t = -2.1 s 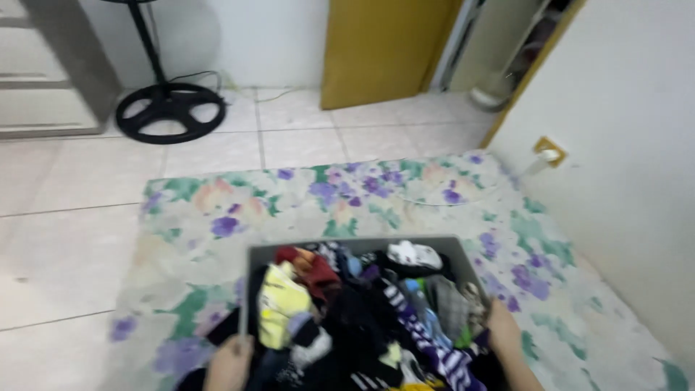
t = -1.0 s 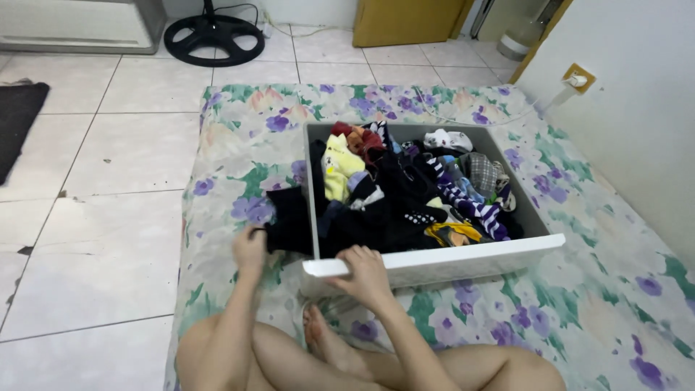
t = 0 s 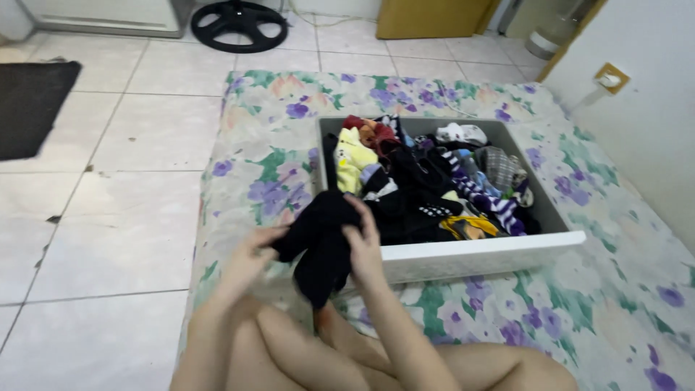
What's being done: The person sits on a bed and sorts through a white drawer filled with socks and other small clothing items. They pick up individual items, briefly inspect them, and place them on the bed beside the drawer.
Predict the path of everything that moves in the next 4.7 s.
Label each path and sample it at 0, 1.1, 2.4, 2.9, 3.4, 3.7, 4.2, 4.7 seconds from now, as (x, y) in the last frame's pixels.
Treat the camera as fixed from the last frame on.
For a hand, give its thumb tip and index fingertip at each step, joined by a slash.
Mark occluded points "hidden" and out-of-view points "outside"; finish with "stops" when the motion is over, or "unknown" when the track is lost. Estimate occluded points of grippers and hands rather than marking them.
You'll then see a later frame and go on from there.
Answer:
large black garment: (320, 244) (372, 169) stops
gray and blue socks: (475, 172) (475, 172) (475, 172) (475, 172) (450, 187) (568, 181) (545, 235) (545, 235)
purple and white striped socks: (483, 195) (483, 195) (483, 195) (483, 195) (483, 195) (483, 195) (483, 195) (471, 212)
gray plaid sock: (498, 166) (498, 166) (498, 166) (498, 166) (498, 166) (498, 166) (493, 186) (486, 180)
left hand: (270, 252)/(281, 228) (314, 224)/(309, 233) unknown
right hand: (345, 228)/(349, 198) (418, 242)/(423, 251) unknown

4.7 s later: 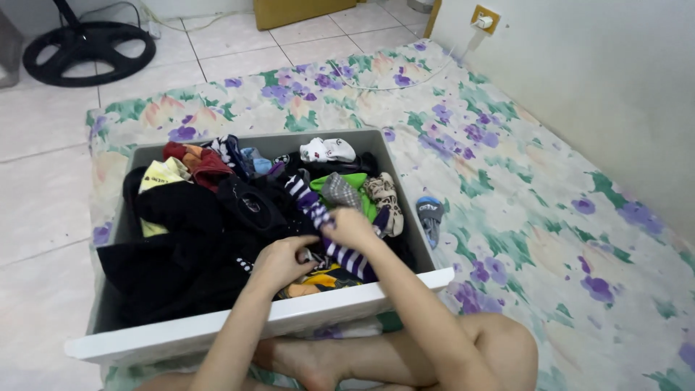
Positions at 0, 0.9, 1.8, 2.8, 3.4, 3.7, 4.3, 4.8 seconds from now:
gray and blue socks: (430, 219) (429, 218) (576, 289) (565, 285) stops
purple and white striped socks: (335, 234) (583, 313) (590, 308) stops
leopard print socks: (384, 203) (384, 203) (403, 176) (535, 280) (530, 272) stops
black socks with logo: (252, 204) (252, 204) (252, 204) (252, 204) (269, 199) (351, 185) (386, 182) (416, 109)
navy socks with tiny dots: hidden (303, 227) (303, 227) (303, 227) (303, 227) (285, 225) (270, 218) (261, 216)
left hand: (315, 266)/(315, 245) (454, 272)/(441, 251) (383, 200)/(386, 185) (341, 257)/(332, 237) (335, 268)/(332, 255) (327, 257)/(322, 248) (249, 193)/(269, 197) (233, 190)/(262, 197)
right hand: (323, 223)/(331, 214) (533, 305)/(548, 283) (558, 319)/(556, 298) (494, 274)/(504, 255) (295, 199)/(295, 192) (359, 165)/(355, 169) (405, 157)/(399, 155) (421, 132)/(435, 125)

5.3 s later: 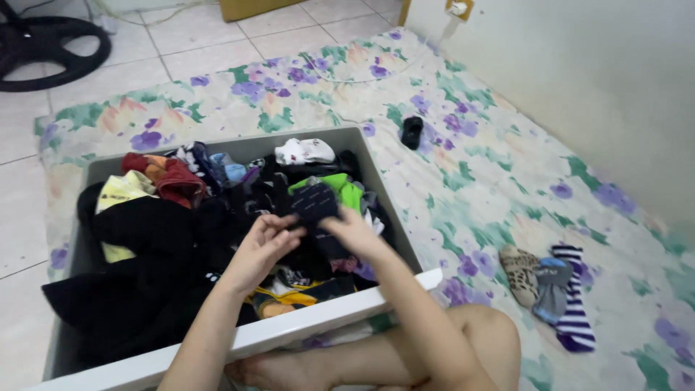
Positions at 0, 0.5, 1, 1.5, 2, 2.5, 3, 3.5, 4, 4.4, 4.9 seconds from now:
navy socks with tiny dots: (315, 212) (504, 273) (524, 326) stops
plain black sock: hidden (286, 234) (272, 219) (238, 223) (260, 231) (276, 227) (264, 260) (280, 275) (270, 278) (274, 283) (282, 287)
plain black sock: hidden (300, 243) (295, 230) (380, 207) (309, 224) (288, 224) (277, 256) (289, 272) (281, 274) (284, 279) (290, 284)
left hand: (279, 231)/(278, 222) (278, 233)/(277, 217) (254, 207)/(262, 197) (226, 215)/(208, 180) (255, 230)/(245, 190) (253, 224)/(260, 192) (262, 281)/(196, 227) (279, 273)/(239, 262) (275, 252)/(264, 242) (266, 260)/(262, 254) (267, 285)/(258, 257)
right hand: (319, 230)/(321, 214) (494, 269)/(513, 259) (299, 243)/(303, 216) (366, 193)/(353, 172) (324, 199)/(300, 187) (302, 221)/(304, 185) (294, 268)/(296, 195) (296, 268)/(295, 227) (300, 250)/(292, 236) (293, 278)/(296, 246) (303, 266)/(307, 246)

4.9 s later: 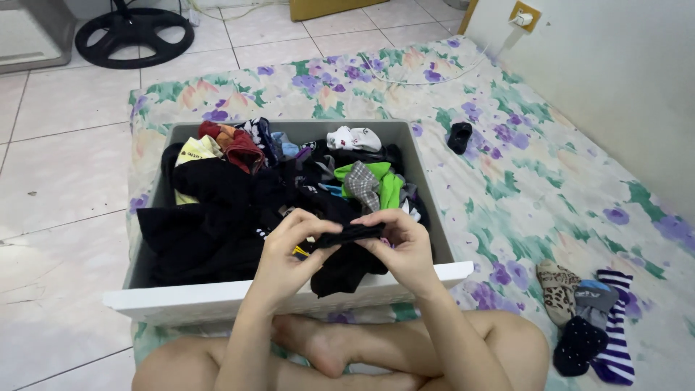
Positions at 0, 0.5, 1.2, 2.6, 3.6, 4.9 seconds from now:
plain black sock: (342, 255) (336, 251) (378, 194) (351, 278) (542, 323) (542, 323)
plain black sock: (349, 255) (342, 251) (383, 196) (355, 278) (546, 325) (546, 325)
left hand: (331, 249)/(329, 222) (331, 232)/(318, 208) (338, 247)/(337, 233) (330, 261)/(347, 256) (352, 197)/(356, 194) (305, 183)/(307, 163)
right hand: (363, 240)/(369, 222) (359, 239)/(365, 213) (425, 164)/(403, 155) (374, 249)/(361, 243) (608, 293)/(624, 284) (393, 184)/(401, 174)

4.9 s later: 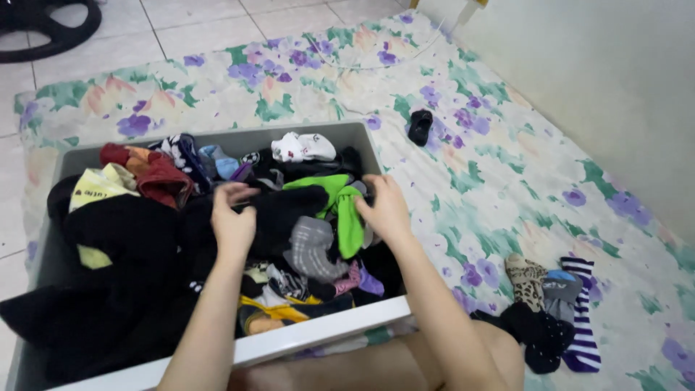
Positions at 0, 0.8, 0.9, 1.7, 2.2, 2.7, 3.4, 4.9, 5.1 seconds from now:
lime green sock: (320, 187) (321, 184) (320, 178) (346, 240) (325, 211) (315, 203) (276, 253) (306, 297) (326, 320)
lime green sock: (349, 220) (351, 223) (358, 223) (393, 202) (411, 194) (367, 196) (409, 252) (318, 298) (333, 327)
light blue sock: hidden hidden (305, 201) (325, 236) (265, 205) (205, 219) stops
left hand: (251, 212)/(251, 186) (298, 207)/(298, 203) (295, 203)/(293, 199) (334, 246)/(329, 239) (239, 197)/(226, 195) (261, 195)/(256, 175) (281, 197)/(258, 210) (281, 294)/(284, 278) (299, 298)/(325, 292)
right hand: (355, 200)/(363, 187) (362, 192)/(357, 182) (366, 192)/(364, 185) (422, 186)/(412, 185) (464, 175)/(455, 165) (375, 190)/(376, 191) (401, 219)/(404, 207) (348, 285)/(326, 279) (342, 276)/(330, 280)

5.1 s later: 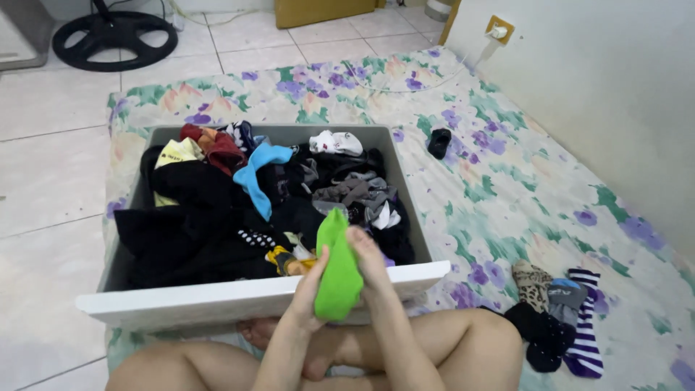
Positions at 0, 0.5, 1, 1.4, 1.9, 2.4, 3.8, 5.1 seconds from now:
lime green sock: (336, 266) (382, 291) (559, 369) (559, 369) (559, 369) (559, 369) (559, 369) hidden
lime green sock: (341, 268) (388, 293) (567, 368) (567, 368) (567, 368) (567, 368) (567, 368) hidden
white patterned socks: (336, 142) (336, 142) (336, 142) (326, 147) (327, 181) (344, 188) (349, 198) (335, 201)
left hand: (315, 251)/(337, 251) (356, 270)/(376, 271) (352, 210)/(353, 206) (322, 196)/(316, 201) (325, 189)/(303, 177) (319, 189)/(318, 181) (299, 178)/(306, 170) (306, 181)/(297, 161)
right hand: (352, 236)/(342, 238) (392, 308)/(394, 274) (530, 292)/(554, 277) (333, 155)/(353, 138) (340, 204)/(345, 189) (366, 204)/(362, 187) (385, 194)/(381, 190) (357, 190)/(354, 178)

